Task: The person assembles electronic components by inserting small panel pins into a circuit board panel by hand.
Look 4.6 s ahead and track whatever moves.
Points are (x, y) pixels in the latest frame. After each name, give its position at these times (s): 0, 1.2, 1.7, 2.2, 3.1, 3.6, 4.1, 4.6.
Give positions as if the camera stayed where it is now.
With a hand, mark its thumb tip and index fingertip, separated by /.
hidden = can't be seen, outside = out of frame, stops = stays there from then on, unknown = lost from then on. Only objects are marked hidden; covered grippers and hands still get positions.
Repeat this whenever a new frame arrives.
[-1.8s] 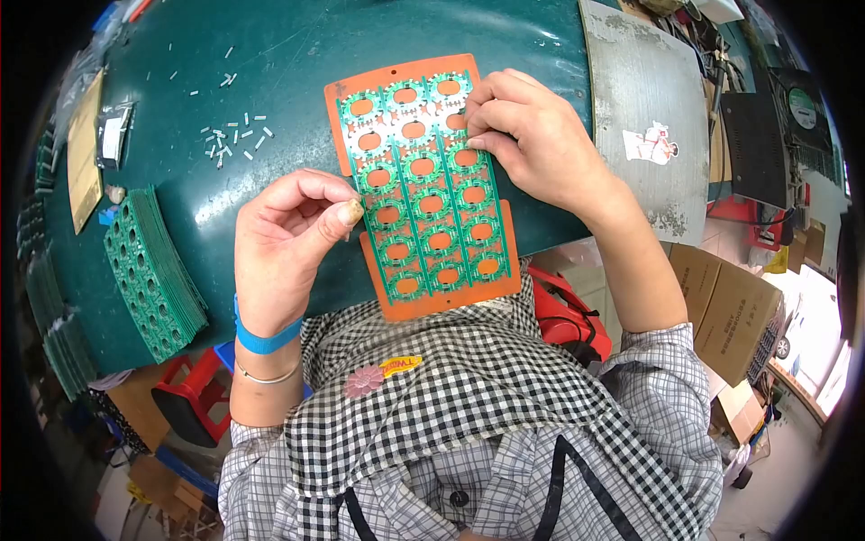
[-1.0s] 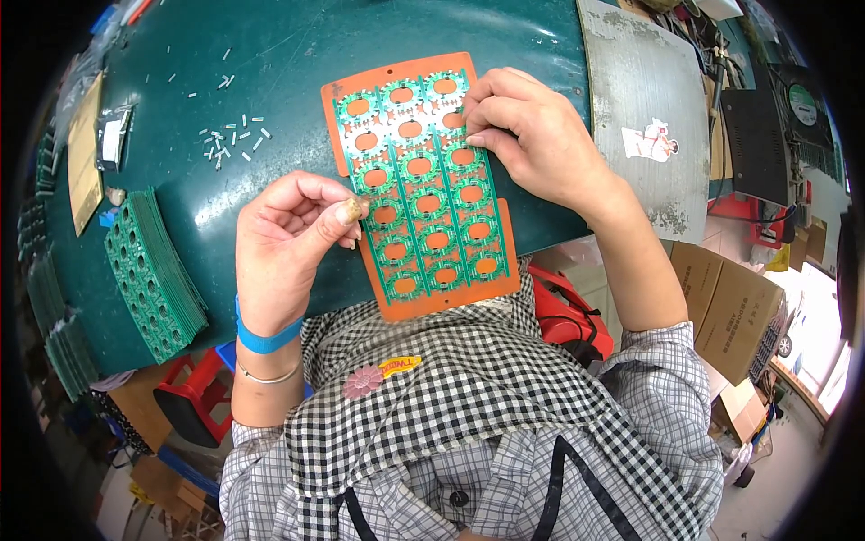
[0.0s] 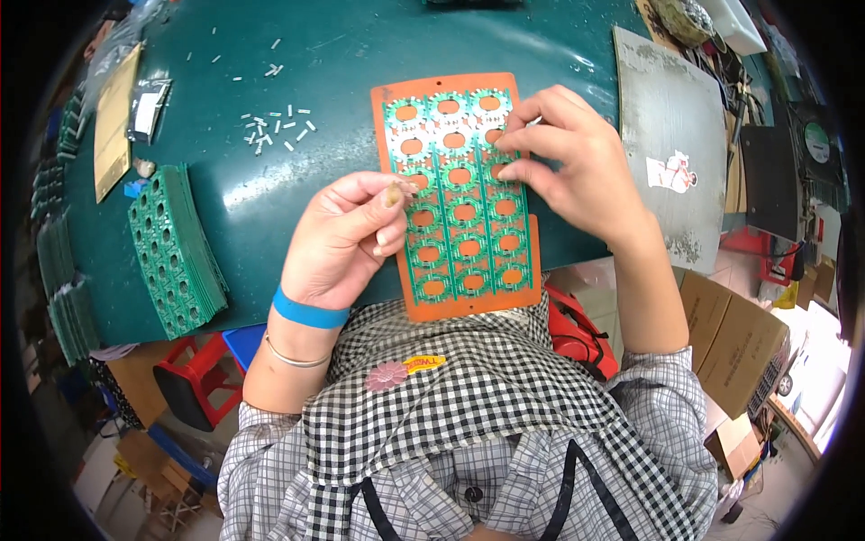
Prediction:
left hand: (394, 193)/(409, 188) (298, 133)/(292, 127) (329, 160)/(326, 148) (348, 184)/(348, 167) (298, 141)/(289, 136) (286, 139)/(279, 141) (278, 149)/(283, 130) (307, 179)/(308, 169)
right hand: (515, 165)/(515, 147) (526, 188)/(531, 182) (523, 187)/(530, 178) (512, 205)/(518, 189) (533, 211)/(541, 205) (532, 226)/(539, 222) unknown

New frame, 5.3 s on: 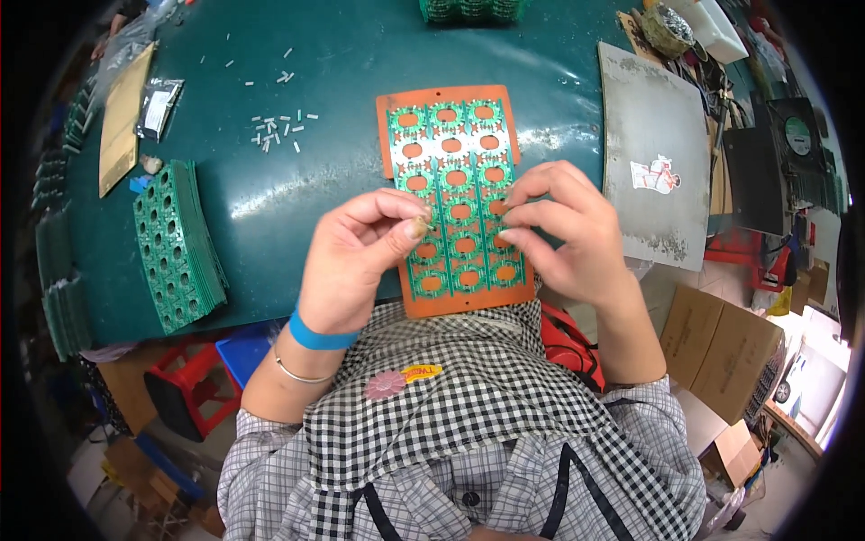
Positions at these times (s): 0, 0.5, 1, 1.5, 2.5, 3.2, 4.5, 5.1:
gray metal plate with sticker: (655, 153) (655, 153) (655, 153) (655, 153) (655, 153) (655, 153) (457, 195) (453, 204)
left hand: (420, 226)/(421, 216) (458, 246)/(458, 233) (369, 202)/(370, 189) (372, 203)/(371, 189) (372, 204)/(372, 192) (364, 201)/(365, 192) (369, 210)/(341, 164) (375, 212)/(351, 164)
right hand: (513, 234)/(520, 219) (474, 248)/(484, 238) (526, 256)/(534, 254) (525, 257)/(535, 256) (518, 261)/(522, 253) (544, 239)/(552, 225) (548, 212)/(571, 179) (536, 194)/(552, 165)

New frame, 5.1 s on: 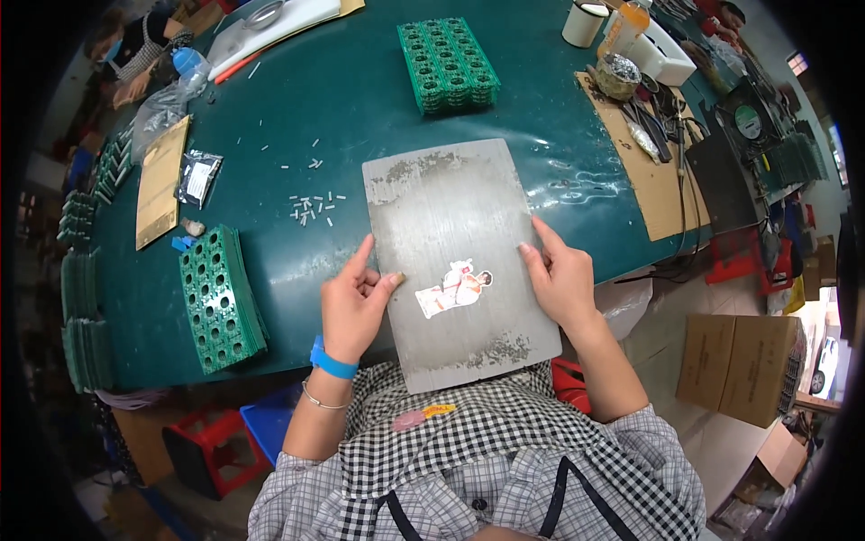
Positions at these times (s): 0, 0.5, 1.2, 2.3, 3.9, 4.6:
green circuit board panel: (458, 255) (458, 255) (462, 251) (443, 57) stops
gray metal plate with sticker: (458, 264) (604, 204) (638, 184) stops
green circuit board panel: (215, 299) (215, 299) (215, 299) (215, 299) (186, 295) (489, 275)
left hand: (394, 276)/(373, 236) (404, 262)/(399, 240) (417, 281)/(409, 278) (409, 64)/(404, 73) (158, 296)/(146, 298) (349, 223)/(290, 198)
right hand: (525, 247)/(537, 221) (668, 213)/(663, 199) (520, 258)/(519, 242) (483, 57)/(485, 52) (530, 270)/(511, 247) (503, 240)/(514, 183)

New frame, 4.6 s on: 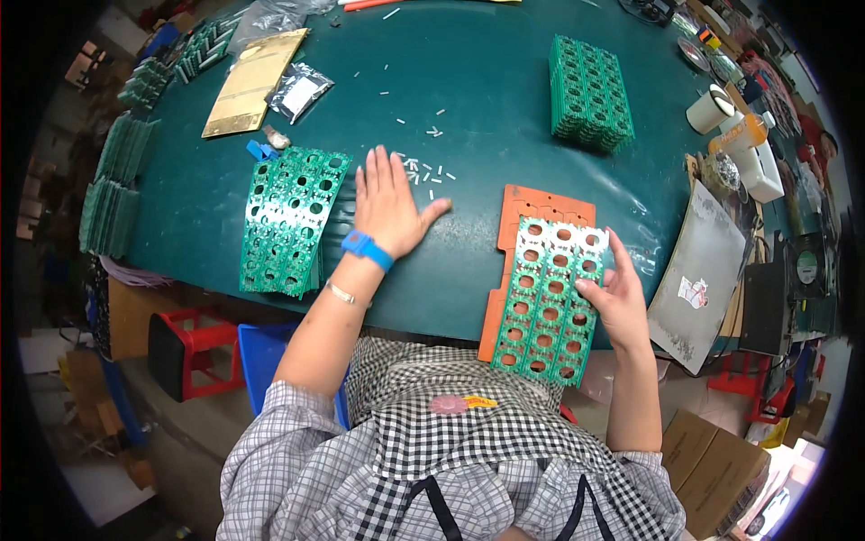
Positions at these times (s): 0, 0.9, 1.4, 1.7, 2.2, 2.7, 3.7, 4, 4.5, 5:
green circuit board panel: (551, 300) (536, 293) (529, 270) (535, 279) (542, 278) stops
left hand: (442, 199)/(393, 152) (435, 113)/(400, 86) (445, 185)/(444, 148) (442, 176)/(436, 173) (445, 166)/(446, 168) (507, 204)/(509, 206) (495, 212)/(497, 212) (497, 214)/(499, 213) (500, 216)/(500, 216) (503, 220)/(506, 220)
right hand: (581, 277)/(605, 231) (565, 275)/(588, 234) (561, 252)/(581, 220) (562, 264)/(585, 233) (536, 236)/(543, 213) (529, 215)/(531, 203) (543, 201)/(546, 199) (542, 203)/(544, 199) (534, 206)/(535, 200) (531, 219)/(534, 209)

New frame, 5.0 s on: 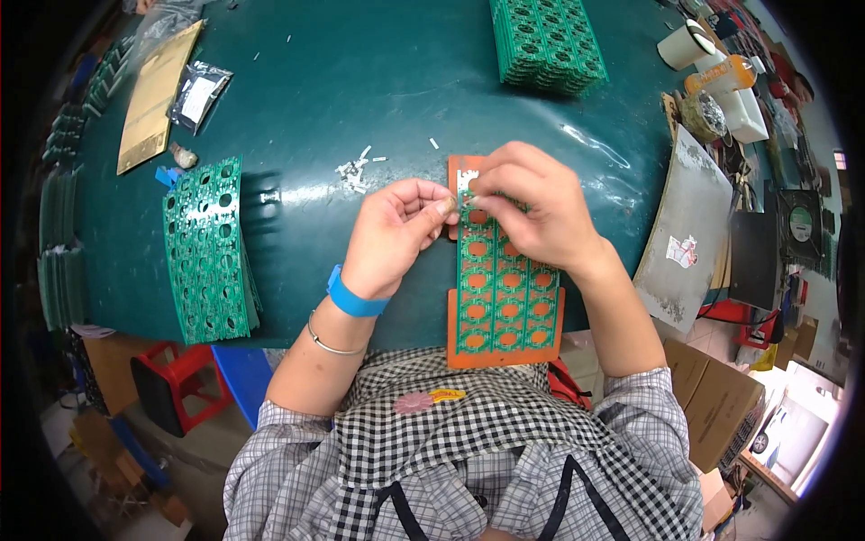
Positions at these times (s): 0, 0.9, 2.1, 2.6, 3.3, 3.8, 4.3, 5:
left hand: (451, 202)/(456, 199) (433, 184)/(441, 184) (435, 185)/(439, 181) (426, 180)/(433, 169) (426, 181)/(433, 170) (430, 180)/(440, 173) (442, 192)/(453, 188) (486, 219)/(489, 225)
right hand: (486, 199)/(489, 187) (494, 196)/(490, 188) (495, 193)/(500, 192) (499, 229)/(505, 228) (496, 232)/(500, 228) (489, 233)/(487, 225) (478, 222)/(485, 203) (518, 237)/(525, 235)

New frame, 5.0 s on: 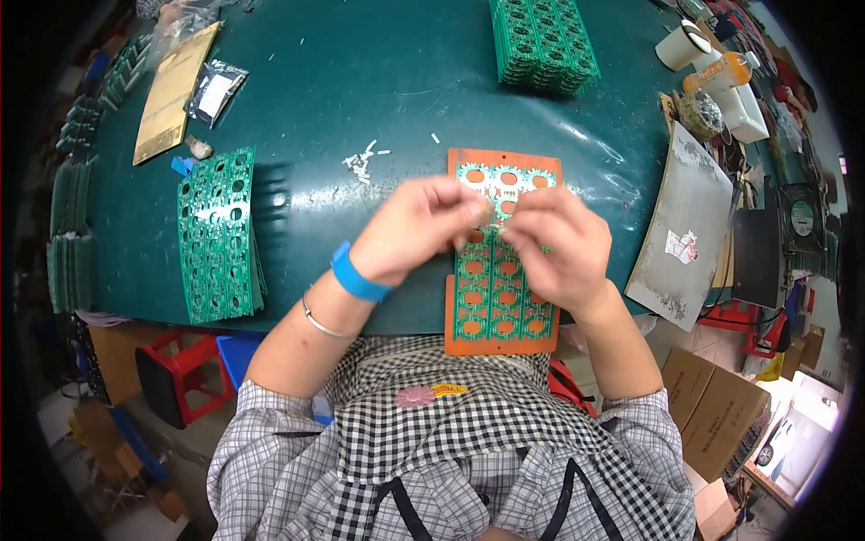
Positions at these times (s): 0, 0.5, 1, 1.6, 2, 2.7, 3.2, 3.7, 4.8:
left hand: (485, 209)/(488, 215) (435, 131)/(424, 124) (428, 130)/(417, 124) (452, 191)/(459, 188) (464, 226)/(473, 219) (368, 154)/(357, 155) (368, 152)/(366, 146) (400, 195)/(408, 189) (412, 220)/(420, 223)
right hand: (515, 225)/(521, 221) (495, 253)/(502, 250) (491, 249)/(497, 247) (491, 237)/(493, 219) (480, 242)/(486, 235) (499, 282)/(504, 280) (492, 283)/(496, 279) (484, 289)/(487, 275) (493, 315)/(495, 311)

